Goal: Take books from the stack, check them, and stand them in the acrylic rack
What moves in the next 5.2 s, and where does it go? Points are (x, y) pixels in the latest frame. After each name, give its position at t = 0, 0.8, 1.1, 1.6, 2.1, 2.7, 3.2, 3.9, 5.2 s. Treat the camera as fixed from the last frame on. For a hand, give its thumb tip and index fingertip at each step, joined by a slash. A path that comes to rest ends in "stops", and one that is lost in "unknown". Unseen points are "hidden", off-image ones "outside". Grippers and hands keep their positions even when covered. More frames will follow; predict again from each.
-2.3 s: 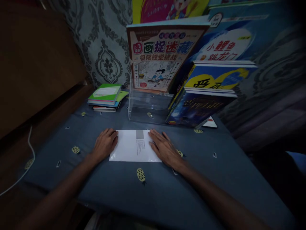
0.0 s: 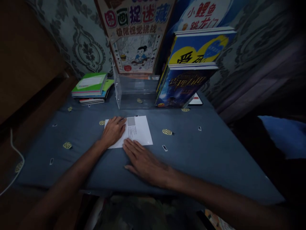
white booklet with grey lines: (128, 132) (126, 131) (127, 132) (134, 156) (138, 166) (134, 132) (132, 139) stops
left hand: (124, 124)/(127, 120) (124, 127)/(130, 121) (113, 131)/(116, 123) (116, 150)/(124, 139) (118, 164)/(125, 152) (115, 143)/(118, 149) (114, 134)/(110, 121) (123, 131)/(122, 122) unknown
right hand: (124, 166)/(122, 146) (130, 130)/(128, 120) (131, 131)/(130, 120) (141, 181)/(137, 151) (166, 185)/(149, 181) (156, 127)/(156, 130) (145, 132)/(145, 126) (141, 147)/(139, 131) (145, 157)/(140, 142)

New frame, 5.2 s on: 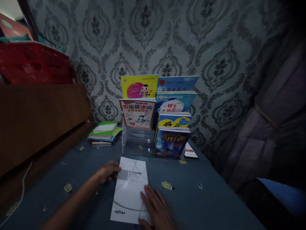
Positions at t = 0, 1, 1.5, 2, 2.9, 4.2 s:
white booklet with grey lines: (131, 187) (135, 110) (136, 106) (137, 113) stops
right hand: (143, 219)/(138, 194) (149, 116)/(149, 117) (150, 107)/(148, 108) (150, 110)/(149, 104) (152, 108)/(151, 103) (150, 114)/(150, 106)

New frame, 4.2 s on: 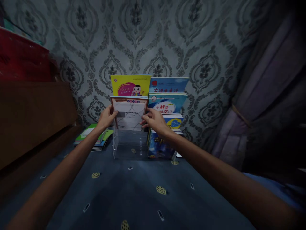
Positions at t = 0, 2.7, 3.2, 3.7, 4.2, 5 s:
green picture puzzle book: (87, 133) (87, 133) (87, 133) (93, 133) (90, 141) (108, 204)
right hand: (142, 116)/(142, 107) (132, 183)/(125, 181) (129, 185)/(124, 184) (127, 191)/(124, 194) (127, 192)/(125, 194) outside/(73, 215)

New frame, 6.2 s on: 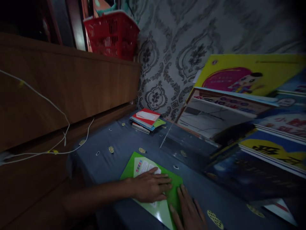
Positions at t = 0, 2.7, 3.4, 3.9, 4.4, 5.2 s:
green picture puzzle book: (152, 187) (148, 184) (150, 185) (150, 183) (165, 196) (166, 198)
left hand: (168, 200)/(173, 187) (185, 205)/(191, 202) (139, 163)/(142, 153) (142, 164)/(143, 155) (142, 187)/(142, 186) (160, 172)/(164, 165)
right hand: (173, 207)/(173, 189) (174, 200)/(171, 183) (162, 180)/(164, 166) outside/(172, 200) (191, 195)/(180, 179) (178, 203)/(183, 183)

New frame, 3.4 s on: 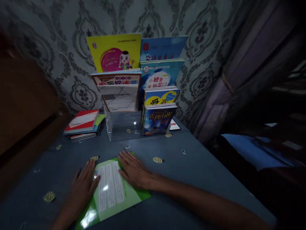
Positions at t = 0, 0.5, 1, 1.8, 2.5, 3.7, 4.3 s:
green picture puzzle book: (112, 187) (111, 185) (126, 182) (127, 183) (125, 182) (126, 189) (123, 212)
left hand: (96, 175)/(96, 162) (98, 175)/(96, 163) (106, 196)/(107, 194) (117, 165)/(118, 155) (114, 166)/(112, 156) (122, 198)/(118, 174) outside
right hand: (119, 171)/(118, 157) (137, 209)/(132, 179) (142, 160)/(132, 156) (137, 176)/(135, 157) (145, 215)/(139, 180) (150, 227)/(138, 194) outside/(138, 217)

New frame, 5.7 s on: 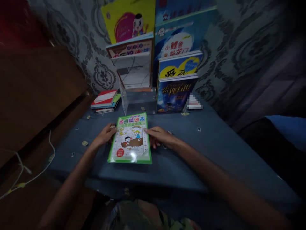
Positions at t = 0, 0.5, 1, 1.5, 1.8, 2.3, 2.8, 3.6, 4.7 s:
green picture puzzle book: (131, 138) (136, 143) (136, 142) (134, 141) (135, 140) (136, 142) (133, 140) (135, 142) (137, 111)
left hand: (117, 127)/(116, 125) (122, 129)/(126, 124) (123, 129)/(126, 125) (148, 165)/(158, 160) (149, 175)/(162, 168) (127, 136)/(130, 129) (127, 134)/(130, 128) (125, 132)/(125, 125) (119, 93)/(126, 96)
right hand: (142, 129)/(148, 139) (126, 134)/(123, 128) (145, 126)/(141, 121) (144, 126)/(142, 120) (144, 126)/(141, 121) (143, 130)/(141, 123) (128, 171)/(120, 158) (144, 136)/(142, 128) (152, 94)/(144, 100)

